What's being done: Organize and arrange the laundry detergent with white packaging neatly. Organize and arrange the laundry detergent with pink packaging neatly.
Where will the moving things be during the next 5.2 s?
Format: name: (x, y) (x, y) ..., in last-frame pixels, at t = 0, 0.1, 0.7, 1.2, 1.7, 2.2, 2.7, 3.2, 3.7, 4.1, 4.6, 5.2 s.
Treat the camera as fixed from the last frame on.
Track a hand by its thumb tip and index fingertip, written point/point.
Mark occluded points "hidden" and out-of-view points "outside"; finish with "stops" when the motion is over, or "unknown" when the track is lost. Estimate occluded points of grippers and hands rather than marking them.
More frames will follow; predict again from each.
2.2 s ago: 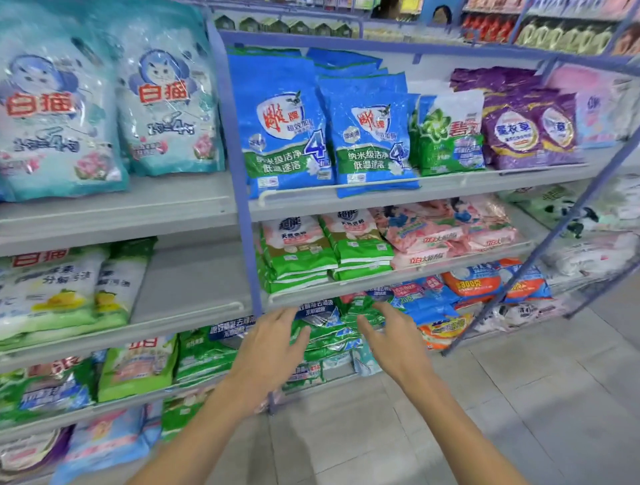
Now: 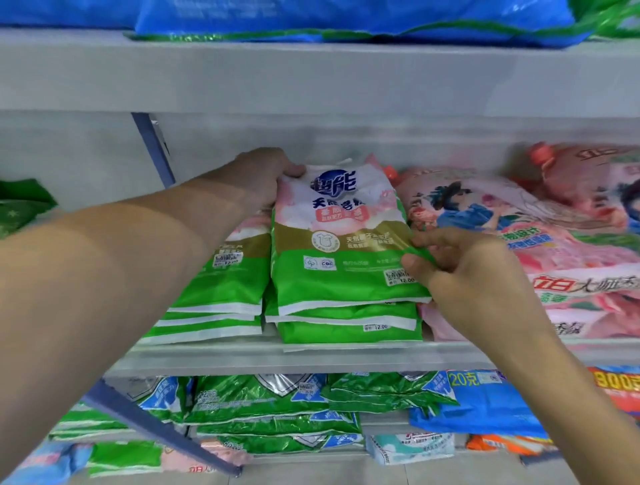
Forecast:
white and green detergent bag: (342, 236) (339, 239) (337, 242) (314, 228) stops
pink spouted detergent bag: (510, 232) (510, 232) (510, 232) (510, 232) (513, 230) (507, 232) (530, 233) stops
pink spouted detergent bag: (605, 190) (605, 190) (605, 190) (605, 190) (605, 190) (605, 190) (605, 190) (596, 226) (590, 224) (551, 239) (551, 242) (581, 236)
left hand: (300, 173)/(300, 182) (305, 166)/(295, 179) (304, 278)/(284, 259) (453, 267)/(404, 216) (531, 278)/(530, 210) (500, 267)/(557, 217) (598, 279)/(555, 219) outside outside outside outside/(632, 153) outside
right hand: (402, 258)/(404, 240) (402, 268)/(406, 248) (391, 295)/(407, 250) (608, 218)/(610, 212) outside/(634, 282) outside/(632, 276) outside outside outside outside outside outside

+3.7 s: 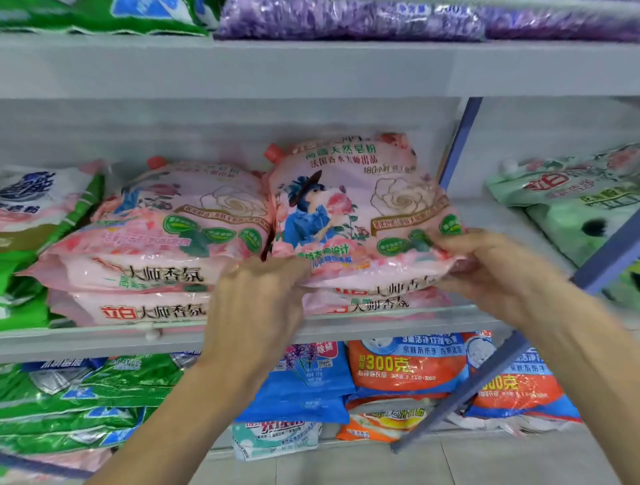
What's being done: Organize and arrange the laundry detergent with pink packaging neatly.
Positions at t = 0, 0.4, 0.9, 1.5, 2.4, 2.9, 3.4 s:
pink spouted detergent bag: (360, 215) (352, 231) (350, 234) (355, 226) (349, 226) (357, 229) (357, 228)
left hand: (290, 293)/(294, 291) (337, 176)/(341, 154) (320, 165)/(326, 146) (353, 298)/(358, 259) (275, 284)/(281, 294) (254, 308)/(288, 280) (354, 249)/(325, 198)
right hand: (432, 234)/(423, 231) (456, 268)/(444, 269) (468, 268)/(472, 284) (459, 260)/(448, 271) (474, 288)/(468, 283) (475, 298)/(471, 289) (390, 258)/(403, 209)

